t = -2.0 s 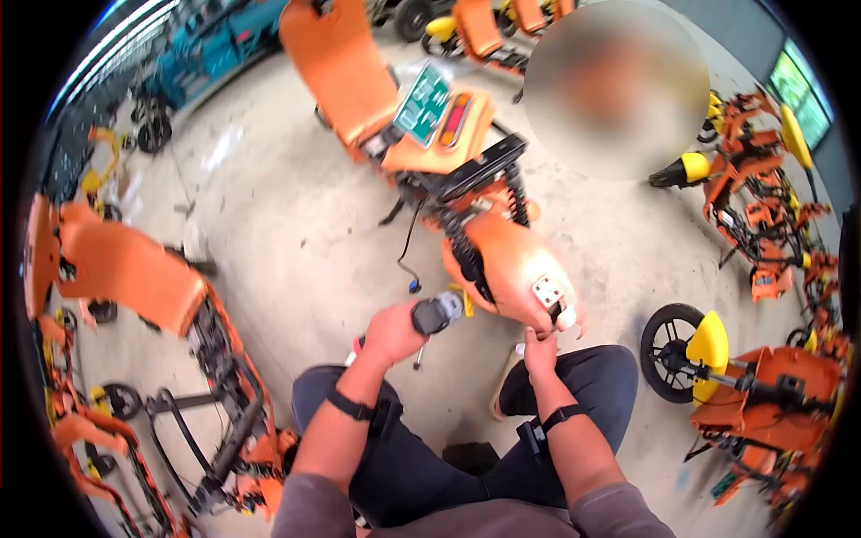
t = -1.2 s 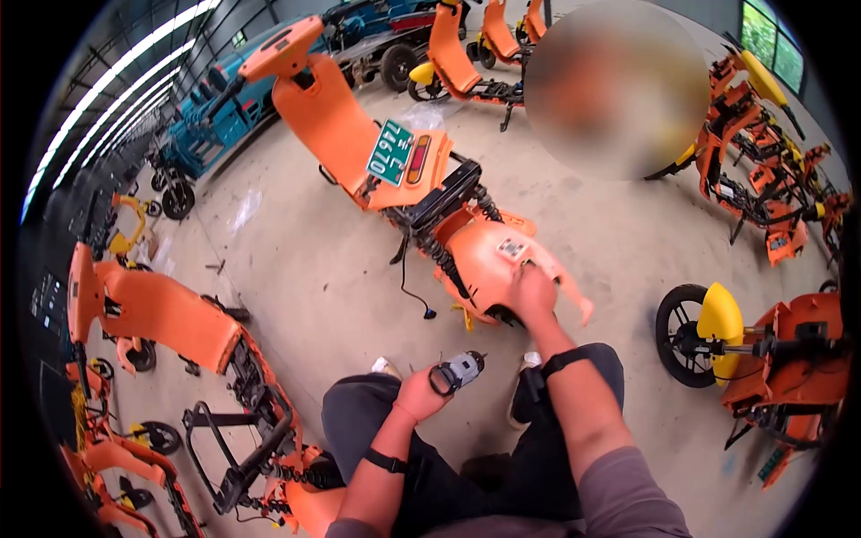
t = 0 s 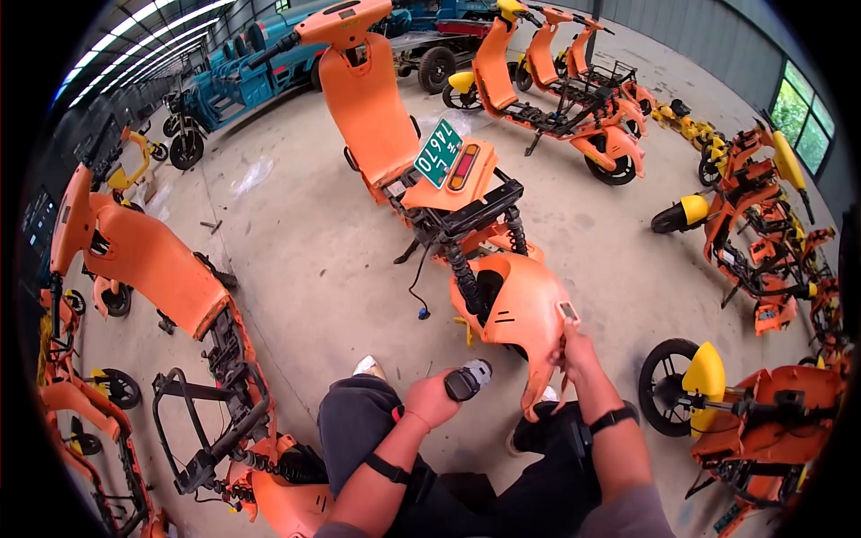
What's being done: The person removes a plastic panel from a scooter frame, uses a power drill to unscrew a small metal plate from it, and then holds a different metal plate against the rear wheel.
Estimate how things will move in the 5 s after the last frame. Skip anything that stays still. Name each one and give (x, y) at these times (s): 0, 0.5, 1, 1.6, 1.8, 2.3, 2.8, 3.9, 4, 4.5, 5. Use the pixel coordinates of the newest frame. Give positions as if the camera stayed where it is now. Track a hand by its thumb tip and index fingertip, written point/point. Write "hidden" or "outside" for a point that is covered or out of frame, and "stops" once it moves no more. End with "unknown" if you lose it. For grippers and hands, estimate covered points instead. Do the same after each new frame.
gray cordless drill: (467, 381) (442, 343) (447, 353) (449, 358) (432, 347) (422, 346) (432, 351) (444, 343) (443, 342) (454, 345) (460, 345)
orange plastic fender panel: (526, 304) (509, 331) (513, 326) (544, 316) (541, 312) (526, 292) (518, 298) (512, 309) stops
left hand: (458, 389)/(458, 371) (442, 360)/(432, 340) (442, 365)/(436, 347) (447, 374)/(438, 353) (436, 365)/(428, 353) (428, 364)/(419, 354) (433, 366)/(426, 355) (442, 360)/(432, 345) (444, 360)/(435, 345) (451, 359)/(445, 342) (459, 361)/(451, 346)
right hand: (570, 311)/(561, 332) (503, 378)/(505, 373) (498, 375)/(490, 374) (515, 326)/(513, 330) (506, 303)/(502, 307) (482, 256)/(479, 259) (475, 267)/(479, 264) (507, 353)/(506, 344) (518, 361)/(520, 356) (547, 359)/(549, 320) (543, 323)/(539, 329)

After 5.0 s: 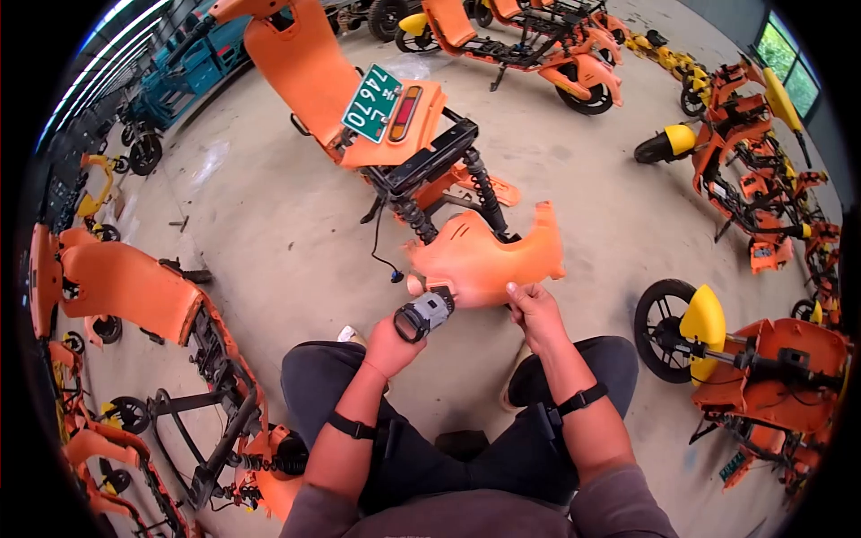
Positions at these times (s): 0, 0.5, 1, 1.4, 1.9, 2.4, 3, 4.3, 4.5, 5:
gray cordless drill: (424, 315) (426, 323) (431, 317) (432, 315) (428, 316) (429, 315) (369, 298) (267, 269) (282, 267) (283, 267)
short metal driver bit: hidden (475, 295) (475, 292) (479, 289) (476, 288) (483, 288) (543, 269) (402, 350) (398, 344) hidden
left hand: (424, 333)/(414, 317) (444, 337)/(447, 316) (451, 323)/(454, 305) (451, 322)/(453, 302) (448, 322)/(452, 303) (448, 324)/(451, 302) (387, 300)/(390, 283) (269, 256)/(276, 258) (279, 256)/(288, 260) (282, 263)/(289, 267)
right hand: (514, 281)/(511, 288) (465, 301)/(445, 297) (480, 276)/(453, 274) (475, 285)/(464, 283) (469, 290)/(462, 285) (472, 292)/(468, 283) (558, 257)/(549, 261) (398, 347)/(404, 352) (392, 344)/(401, 345) (379, 341)/(386, 341)

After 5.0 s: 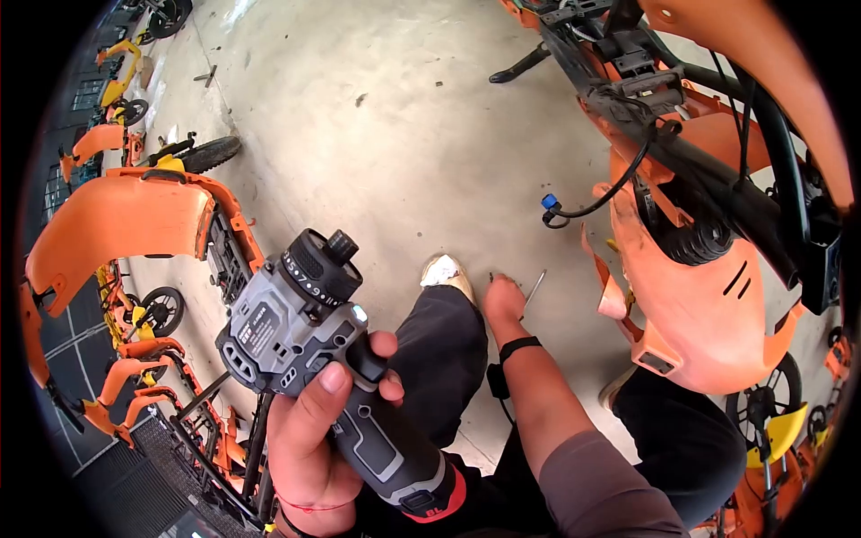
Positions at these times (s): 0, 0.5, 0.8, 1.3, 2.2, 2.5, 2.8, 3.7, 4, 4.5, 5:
gray cordless drill: (330, 350) (337, 361) (333, 363) outside outside outside outside outside outside stops
thin screwdriver bit: (491, 276) (495, 276) (495, 281) outside hidden hidden hidden hidden hidden hidden hidden
left hand: (324, 363)/(348, 315) (347, 371)/(362, 324) (350, 377)/(364, 325) outside/(552, 537) outside outside/(670, 537) outside/(672, 532) outside outside/(669, 534) outside/(677, 534) outside/(678, 528)
right hand: (488, 282)/(497, 281) (491, 279)/(502, 276) (491, 279)/(498, 279) (627, 427)/(632, 413) outside outside outside outside outside unknown

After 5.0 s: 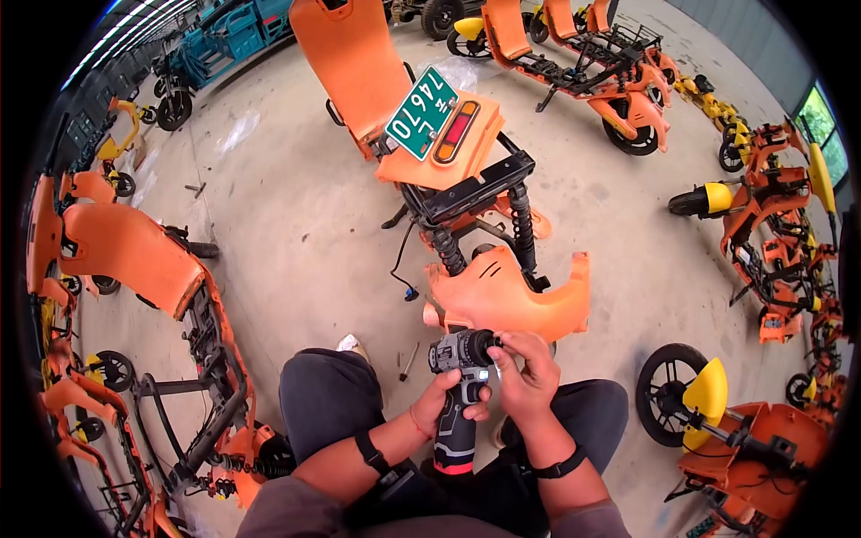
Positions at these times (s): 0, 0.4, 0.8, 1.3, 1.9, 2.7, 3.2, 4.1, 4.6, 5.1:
gray cordless drill: (461, 371) (453, 368) (458, 369) (410, 344) (512, 376) (564, 370) (548, 398) (525, 380) (525, 377) (519, 357)
thin screwdriver bit: (500, 344) (505, 340) (512, 345) (457, 310) (499, 320) (535, 323) (518, 359) (498, 344) (498, 340) (476, 332)
left hand: (451, 365)/(481, 369) (456, 373)/(478, 361) (463, 374)/(481, 362) (437, 359)/(434, 347) (467, 380)/(480, 355) (455, 300)/(462, 308) (489, 330)/(496, 332) (486, 325)/(483, 331) stops
right hand: (493, 349)/(511, 325) (502, 341)/(500, 329) (520, 338)/(520, 334) (584, 319)/(575, 318) (488, 411)/(495, 364) (548, 380)/(544, 355) (525, 404)/(527, 389) (502, 387)/(507, 373) (502, 383)/(505, 369) (516, 376)/(519, 341)

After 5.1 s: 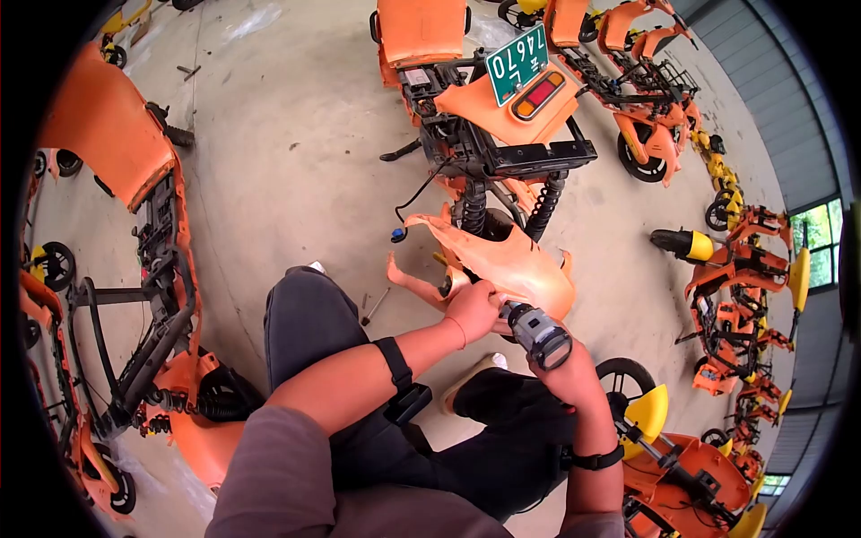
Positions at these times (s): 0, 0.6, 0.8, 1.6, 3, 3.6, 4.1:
gray cordless drill: (538, 338) (543, 342) (551, 342) (549, 342) (549, 348) (548, 353) (551, 355)
thin screwdriver bit: (499, 301) (505, 305) (510, 311) (508, 309) (510, 312) (512, 315) (525, 311)
right hand: (531, 356)/(541, 322) (521, 357)/(523, 345) stops

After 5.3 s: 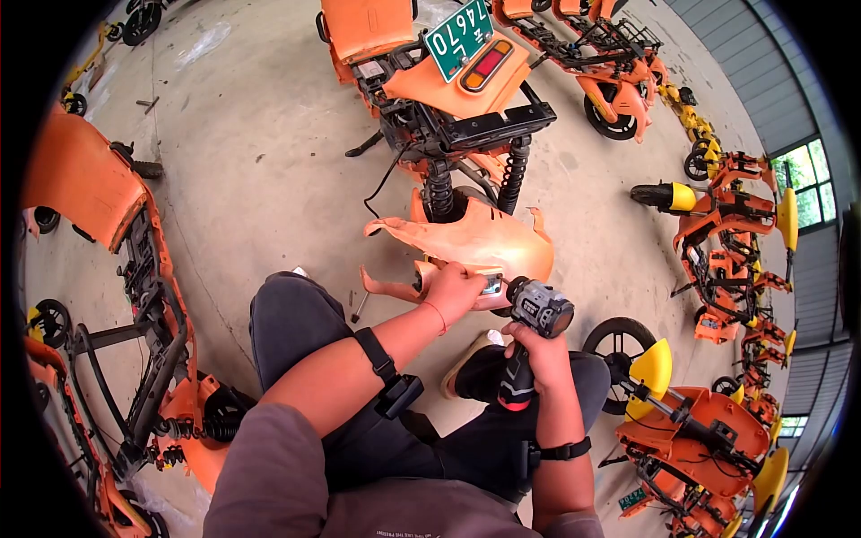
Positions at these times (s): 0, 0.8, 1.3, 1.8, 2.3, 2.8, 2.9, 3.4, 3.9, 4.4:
gray cordless drill: (537, 317) (540, 311) (542, 307) (542, 308) (541, 310) (542, 311) (541, 310) (541, 314) (539, 330) (524, 334)
thin screwdriver bit: (503, 280) (503, 278) (503, 277) (503, 277) (503, 279) (503, 278) (502, 277) (502, 280) (498, 293) (484, 299)
left hand: (480, 277)/(474, 278) (484, 275)/(476, 279) (483, 275)/(478, 278) (480, 274)/(476, 278) (481, 273)/(477, 276) (482, 274)/(477, 277) (481, 274)/(477, 275) (483, 272)/(481, 276) (485, 273)/(483, 276) (488, 280)/(493, 277)

